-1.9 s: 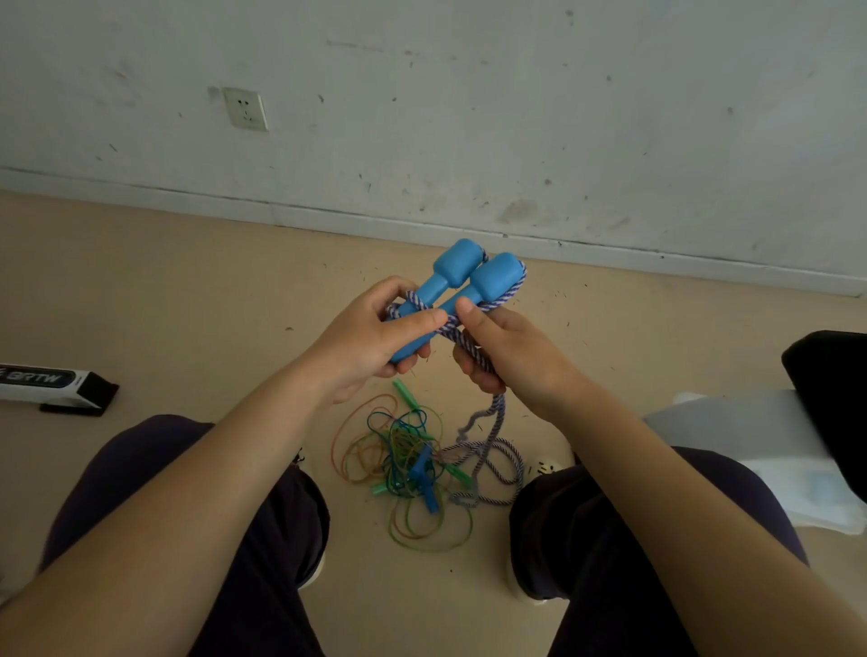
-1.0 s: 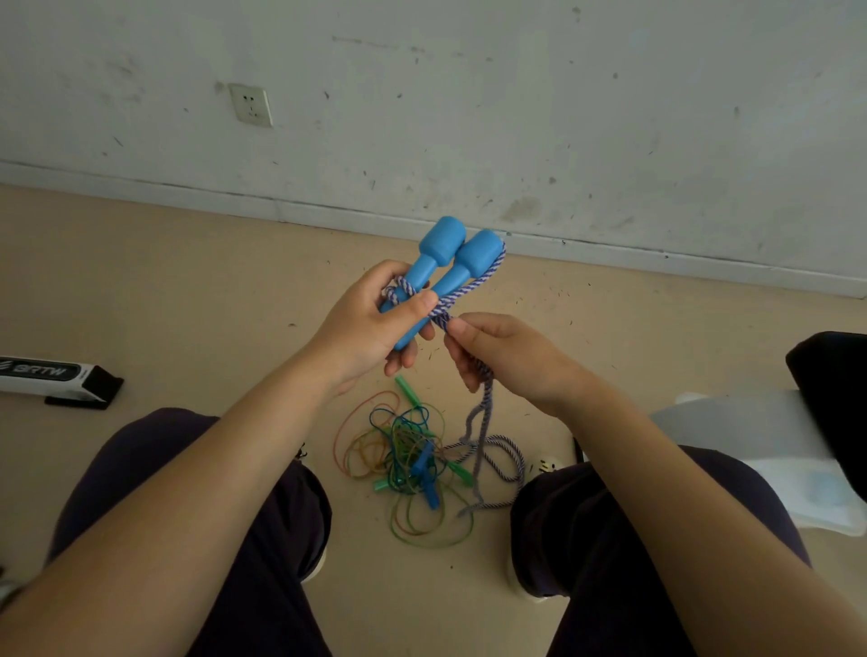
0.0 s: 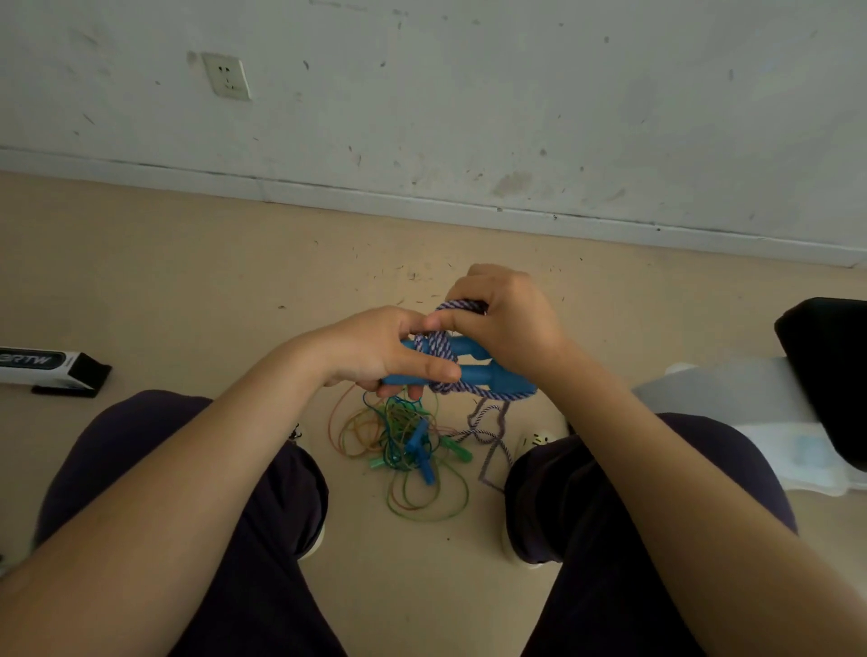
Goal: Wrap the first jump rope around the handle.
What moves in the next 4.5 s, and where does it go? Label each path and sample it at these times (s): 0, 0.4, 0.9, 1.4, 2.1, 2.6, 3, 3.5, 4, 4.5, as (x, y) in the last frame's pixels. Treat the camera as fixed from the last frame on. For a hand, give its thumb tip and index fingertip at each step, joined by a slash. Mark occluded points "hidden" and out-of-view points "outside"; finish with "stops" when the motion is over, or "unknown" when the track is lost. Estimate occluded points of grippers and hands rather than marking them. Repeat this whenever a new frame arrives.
striped jump rope with blue handles: (447, 360) (442, 351) (431, 296) (418, 253) (399, 242) (420, 284) (439, 346) (435, 341) (427, 302) (418, 268)
left hand: (463, 374)/(466, 331) (458, 364)/(451, 319) (443, 307)/(431, 276) (425, 260)/(415, 246) (404, 247)/(389, 237) (430, 293)/(419, 272) (448, 364)/(440, 334) (456, 363)/(448, 330) (441, 324)/(444, 268) (433, 280)/(419, 246)
right hand: (430, 313)/(446, 314) (432, 311)/(458, 321) (477, 255)/(452, 266) (438, 297)/(434, 321) (433, 309)/(426, 333) (469, 274)/(468, 293) (428, 314)/(449, 308) (425, 311)/(463, 278) (449, 280)/(444, 279) (438, 279)/(434, 320)

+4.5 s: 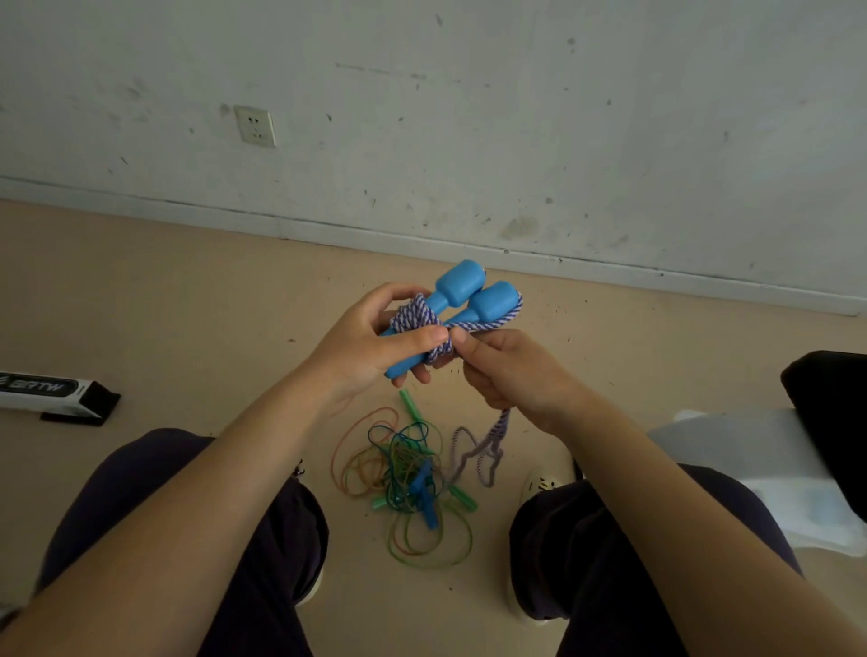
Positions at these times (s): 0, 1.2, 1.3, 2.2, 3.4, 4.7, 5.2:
striped jump rope with blue handles: (432, 317) (454, 392) (453, 389) (442, 340) (413, 294) (451, 375) (442, 381)
left hand: (447, 330)/(434, 296) (458, 415)/(468, 377) (465, 411)/(470, 375) (454, 356)/(449, 306) (421, 310)/(398, 282) (462, 409)/(455, 342) (476, 399)/(452, 380)
right hand: (451, 327)/(447, 367) (446, 359)/(475, 341) (445, 357)/(481, 324) (461, 332)/(472, 301) (439, 343)/(449, 374) (453, 334)/(471, 351) (428, 360)/(473, 357)

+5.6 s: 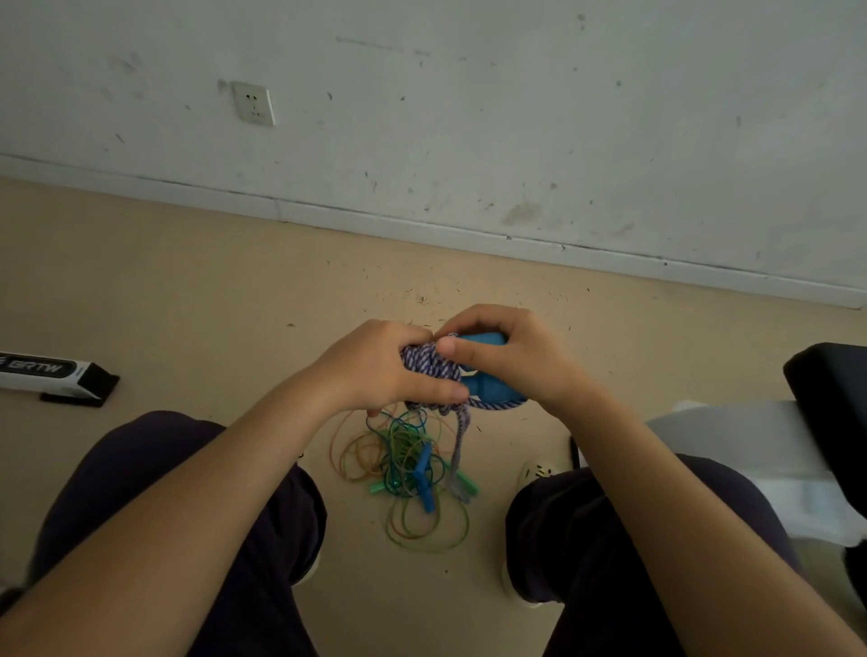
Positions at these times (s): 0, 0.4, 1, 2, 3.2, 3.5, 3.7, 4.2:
striped jump rope with blue handles: (439, 364) (433, 303) (425, 295) (447, 381) (423, 297) (422, 289) (418, 284) (421, 321)
left hand: (467, 390)/(439, 370) (456, 314)/(445, 303) (461, 314)/(445, 279) (472, 403)/(471, 372) (424, 273)/(420, 241) (436, 302)/(414, 270) (439, 298)/(411, 257) (440, 339)/(426, 290)
right hand: (439, 343)/(441, 338) (455, 316)/(439, 330) (450, 306)/(500, 342) (446, 337)/(457, 346) (463, 316)/(446, 316) (461, 326)/(444, 343) (457, 315)/(451, 342) (468, 323)/(480, 352)

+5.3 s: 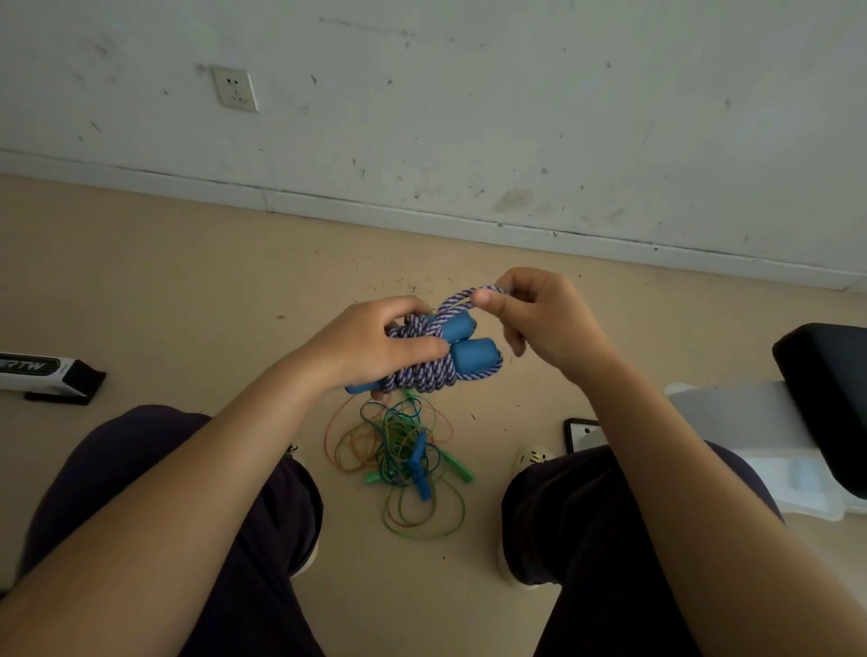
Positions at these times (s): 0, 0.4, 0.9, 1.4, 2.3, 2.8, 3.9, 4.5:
striped jump rope with blue handles: (425, 348) (428, 352) (406, 315) (406, 340) (408, 304) (423, 310) (424, 307) (427, 316)
left hand: (444, 339)/(439, 315) (456, 334)/(447, 323) (416, 288)/(404, 287) (433, 323)/(415, 307) (426, 274)/(409, 273) (433, 278)/(426, 285) (423, 267)/(436, 293) (451, 289)/(433, 284)
right hand: (469, 291)/(494, 310) (471, 289)/(474, 314) (486, 295)/(493, 298) (525, 261)/(519, 274) (477, 288)/(479, 301) (502, 259)/(497, 264) (486, 271)/(480, 303) (474, 273)/(479, 325)

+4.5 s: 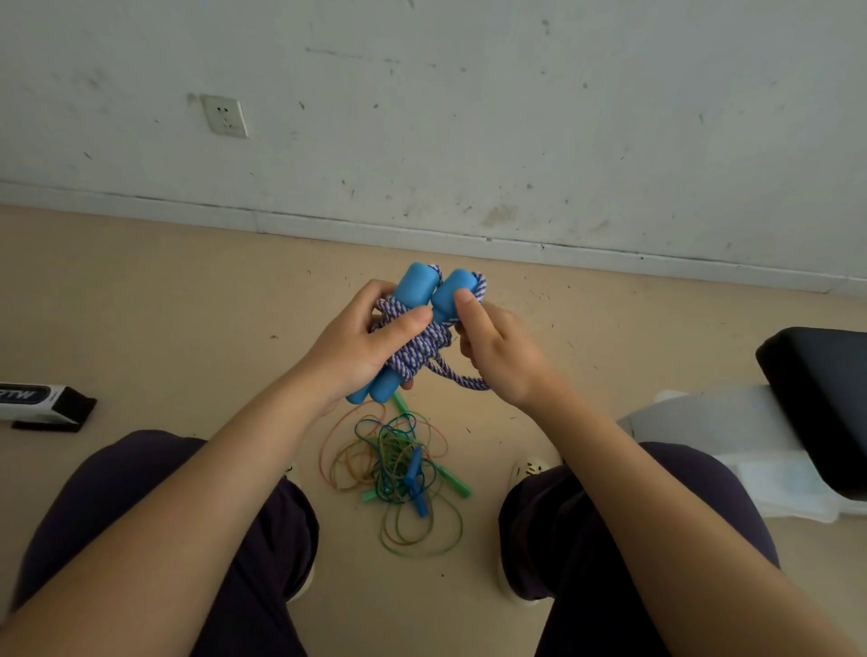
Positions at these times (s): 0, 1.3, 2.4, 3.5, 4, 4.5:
left hand: (435, 306)/(419, 302) (430, 305)/(407, 301) (419, 305)/(399, 297) (414, 297)/(406, 298) (422, 310)/(401, 303) (429, 333)/(407, 316)
right hand: (457, 290)/(465, 340) (458, 301)/(461, 297) (453, 292)/(475, 300) (475, 284)/(458, 308) (460, 305)/(461, 308) (444, 313)/(461, 299)

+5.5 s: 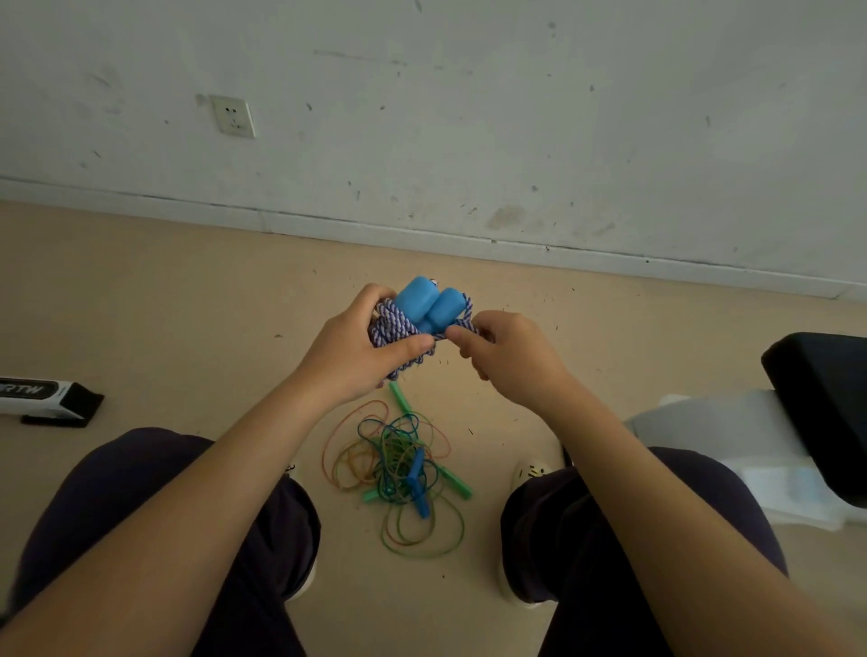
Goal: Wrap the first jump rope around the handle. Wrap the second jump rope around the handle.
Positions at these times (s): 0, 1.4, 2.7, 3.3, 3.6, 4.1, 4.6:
striped jump rope with blue handles: (409, 329) (428, 295) (381, 317) (381, 317) (381, 317) (381, 317) hidden
tangled bunch of colored jump ropes: (397, 466) (397, 466) (405, 420) (444, 369) (410, 481) (414, 421) (398, 459)
left hand: (431, 337)/(404, 303) (420, 291)/(403, 276) (404, 386)/(400, 391) (420, 270)/(415, 276) (395, 327)/(397, 344) (400, 346)/(404, 349) (410, 342)/(413, 347)
right hand: (449, 324)/(468, 353) (458, 270)/(466, 282) (409, 383)/(412, 394) (468, 257)/(481, 269) (458, 330)/(465, 348) (474, 318)/(474, 329) (435, 337)/(436, 358)

